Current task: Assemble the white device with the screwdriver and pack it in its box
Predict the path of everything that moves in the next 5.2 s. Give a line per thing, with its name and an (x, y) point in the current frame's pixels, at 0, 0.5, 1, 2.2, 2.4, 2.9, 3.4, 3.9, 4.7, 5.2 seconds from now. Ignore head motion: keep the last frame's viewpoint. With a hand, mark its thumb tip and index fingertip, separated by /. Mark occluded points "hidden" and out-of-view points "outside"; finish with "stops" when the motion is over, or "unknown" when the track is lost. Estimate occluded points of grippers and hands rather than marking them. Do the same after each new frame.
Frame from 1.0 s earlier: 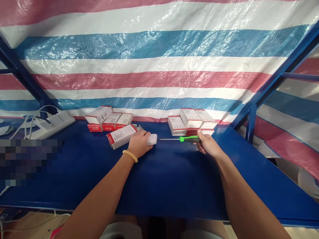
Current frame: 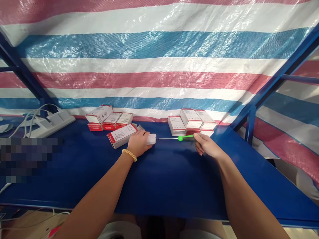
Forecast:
white plastic device: (151, 139) (154, 137) (157, 138) (163, 146) (161, 147) (174, 139) (183, 133) (184, 132) (177, 131) hidden
green and black screwdriver: (182, 138) (194, 132) (184, 138) (179, 138) stops
red and white cardboard box: (122, 135) (122, 135) (122, 135) (122, 135) (121, 137) (135, 132) (154, 135) (155, 136) (157, 136) (161, 135)
left hand: (151, 142)/(149, 135) (158, 142)/(156, 130) (160, 142)/(156, 130) (157, 153)/(160, 137) (146, 135)/(145, 126) (140, 138)/(137, 122) (155, 140)/(160, 128) (157, 140)/(164, 129) (158, 140)/(163, 128) (162, 142)/(163, 128)
right hand: (192, 132)/(197, 143) (206, 126)/(206, 136) (194, 129)/(199, 143) (165, 157)/(163, 141) (165, 157)/(162, 139) (169, 143)/(169, 137) (177, 132)/(178, 130) (181, 130)/(185, 130) (181, 130)/(183, 131) (173, 136)/(175, 130)

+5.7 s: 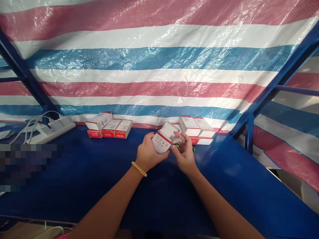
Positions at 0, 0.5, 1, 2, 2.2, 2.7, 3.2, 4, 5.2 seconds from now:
white plastic device: hidden hidden hidden (184, 141) (190, 146) (197, 168) (192, 171) stops
red and white cardboard box: (162, 139) (164, 158) (165, 143) (155, 143) (144, 136) (143, 150) (138, 144) (155, 145) (161, 149)
left hand: (168, 151)/(155, 137) (167, 148)/(157, 135) (168, 153)/(159, 137) (161, 146)/(163, 135) (150, 140)/(149, 129) (149, 150)/(153, 141) (143, 145)/(126, 132) (149, 141)/(147, 128) (160, 154)/(162, 142)
right hand: (172, 145)/(179, 132) (175, 144)/(173, 134) (173, 149)/(175, 135) (194, 136)/(195, 138) (199, 136)/(200, 137) (189, 148)/(189, 151) (174, 151)/(179, 145) (168, 154)/(166, 153) (175, 145)/(172, 141)

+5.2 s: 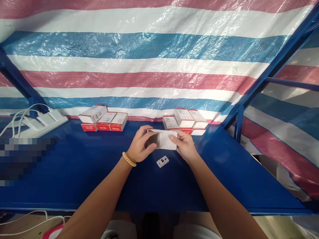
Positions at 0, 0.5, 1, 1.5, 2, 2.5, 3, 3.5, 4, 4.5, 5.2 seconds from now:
white plastic device: (185, 157) (185, 157) (185, 157) (185, 157) (185, 157) (185, 157) (185, 157) (188, 155) (183, 147) (171, 137) hidden
red and white cardboard box: (157, 139) (157, 140) (157, 141) (156, 140) (156, 138) (157, 139) (156, 139) (143, 130) (144, 137) (146, 140) (148, 139)
left hand: (156, 144)/(158, 134) (160, 154)/(160, 133) (160, 159)/(161, 131) (155, 151)/(157, 129) (158, 150)/(161, 134) (157, 150)/(158, 127) (159, 148)/(159, 126) (145, 136)/(142, 122) (153, 143)/(151, 125) (160, 147)/(158, 130) (159, 145)/(156, 129)
right hand: (170, 135)/(167, 133) (170, 134)/(169, 132) (170, 134)/(170, 135) (171, 134)/(170, 136) (172, 132)/(173, 137) (172, 132)/(173, 137) (172, 132)/(172, 136) (176, 145)/(182, 143) (176, 140)/(179, 128) (172, 130)/(177, 131) (157, 148)/(159, 133)

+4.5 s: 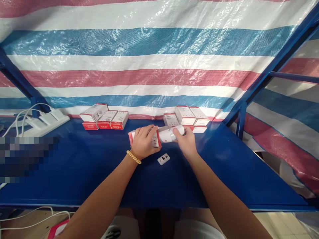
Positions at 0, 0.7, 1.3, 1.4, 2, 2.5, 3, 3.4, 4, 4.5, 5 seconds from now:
red and white cardboard box: (147, 137) (149, 137) (149, 134) (148, 132) (150, 132) (153, 131) (153, 132) (153, 134) stops
left hand: (161, 145)/(159, 128) (160, 142)/(157, 127) (160, 139)/(148, 120) (161, 138)/(145, 119) (163, 140)/(149, 122) (159, 138)/(148, 120) (159, 140)/(149, 118) (157, 139)/(154, 124) (160, 140)/(151, 125) (163, 141)/(154, 124) (163, 141)/(159, 128)
right hand: (173, 127)/(178, 128) (158, 145)/(160, 130) (157, 149)/(157, 134) (158, 146)/(158, 134) (162, 140)/(158, 136) (167, 134)/(168, 128) (165, 136)/(162, 128) (162, 138)/(159, 129) (161, 143)/(156, 132) (163, 146)/(161, 131) (164, 140)/(157, 135)

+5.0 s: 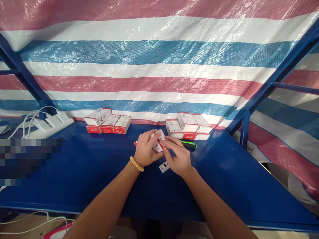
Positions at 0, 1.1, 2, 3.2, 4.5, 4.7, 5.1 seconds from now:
red and white cardboard box: (155, 142) (155, 142) (154, 143) (148, 134) (157, 141) stops
small white mounting bracket: (164, 167) (164, 167) (164, 167) (168, 157) hidden hidden hidden
left hand: (165, 148)/(161, 134) (165, 149)/(162, 133) (162, 147)/(160, 135) (153, 142)/(144, 124) (156, 151)/(141, 124) (155, 149)/(143, 126) (148, 139)/(147, 130)
right hand: (166, 147)/(160, 142) (165, 146)/(161, 138) (160, 152)/(157, 144) (166, 159)/(166, 157) (168, 146)/(170, 134) (168, 147)/(170, 135) (166, 153)/(165, 140)

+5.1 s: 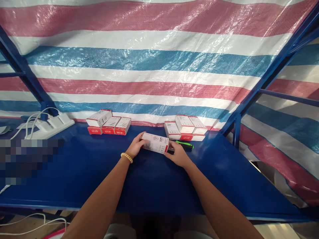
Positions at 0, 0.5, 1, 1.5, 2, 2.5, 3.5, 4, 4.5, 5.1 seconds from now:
red and white cardboard box: (155, 143) (159, 142) (160, 143) (160, 143) (160, 143) (160, 143) (160, 143) (160, 143) (159, 142) (149, 148)
left hand: (148, 140)/(147, 131) (155, 150)/(148, 139) (127, 151)/(114, 145) (106, 158)/(94, 152) (106, 159)/(92, 152) (107, 158)/(91, 152) (110, 157)/(96, 148) (119, 154)/(107, 150) (121, 154)/(121, 157) (147, 158)/(146, 139)
right hand: (165, 153)/(164, 141) (165, 149)/(173, 137) (184, 156)/(202, 148) (218, 172)/(229, 167) (218, 171)/(232, 167) (219, 170)/(230, 167) (216, 167)/(222, 160) (198, 156)/(200, 150) (167, 151)/(170, 135) (152, 151)/(157, 144)

